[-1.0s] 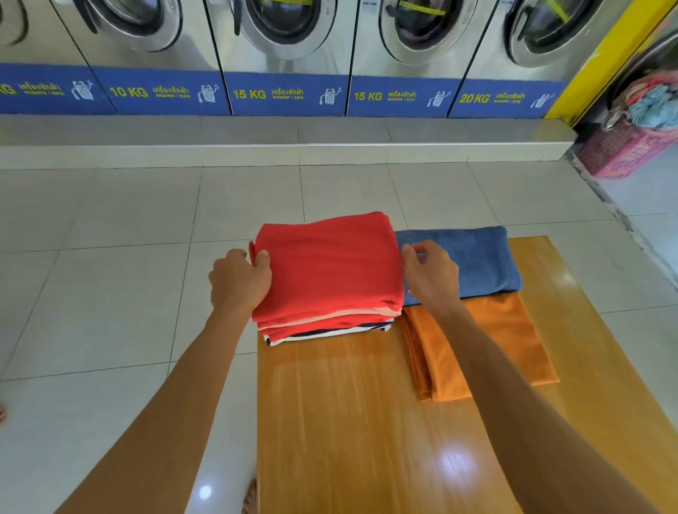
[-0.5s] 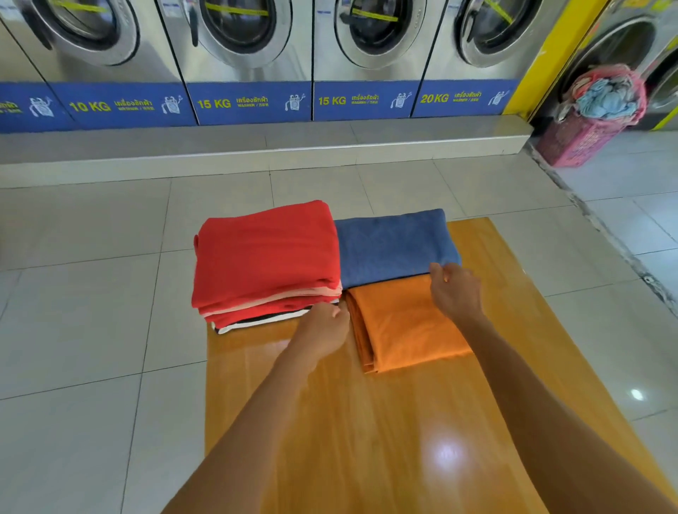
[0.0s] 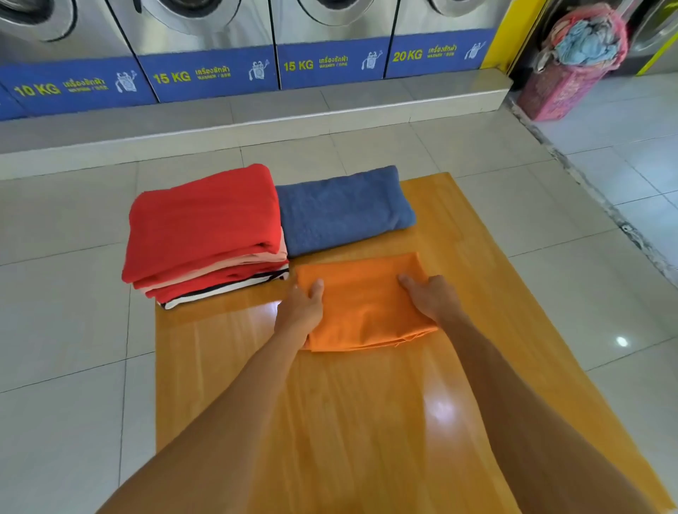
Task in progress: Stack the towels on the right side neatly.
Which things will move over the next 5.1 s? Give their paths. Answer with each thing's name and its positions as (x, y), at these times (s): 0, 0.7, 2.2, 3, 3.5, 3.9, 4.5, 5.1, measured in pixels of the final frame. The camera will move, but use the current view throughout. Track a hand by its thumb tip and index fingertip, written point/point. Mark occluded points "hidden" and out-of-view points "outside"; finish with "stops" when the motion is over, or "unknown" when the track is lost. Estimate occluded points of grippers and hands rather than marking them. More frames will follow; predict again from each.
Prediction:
folded orange garment: (366, 303) (254, 245) (196, 210) (205, 215) (212, 224) (211, 222) (204, 220) (198, 218)
left hand: (319, 276)/(300, 286) (157, 215)/(176, 227) (122, 193)/(134, 211) (195, 185)/(188, 170) (199, 202)/(188, 178) (198, 201)/(188, 178) (148, 181)/(154, 200) (107, 186)/(119, 216)
right hand: (401, 273)/(424, 287) (307, 194)/(313, 205) (249, 176)/(259, 189) (213, 180)/(221, 168) (219, 195)/(237, 172) (217, 193)/(233, 172) (169, 202)/(204, 175) (162, 207)/(206, 175)

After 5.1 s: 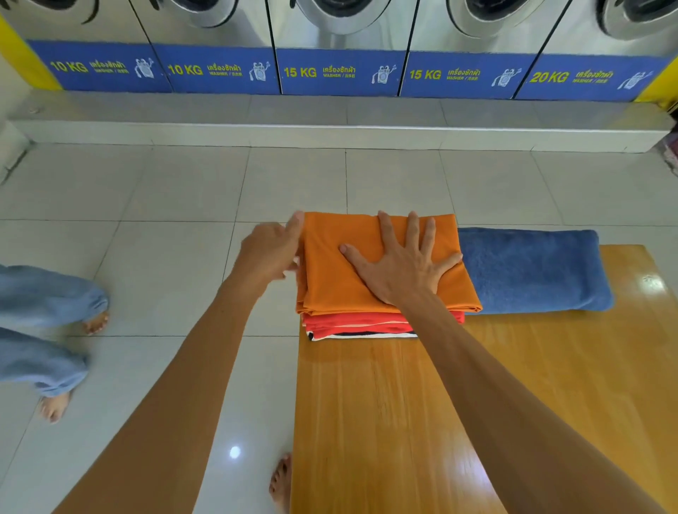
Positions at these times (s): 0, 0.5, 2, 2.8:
left hand: (302, 211)/(297, 240) (311, 296)/(307, 310) (423, 263)/(407, 229) (372, 256)/(360, 221)
right hand: (346, 242)/(385, 209) (298, 252)/(308, 224) (457, 206)/(454, 196) (392, 245)/(409, 215)

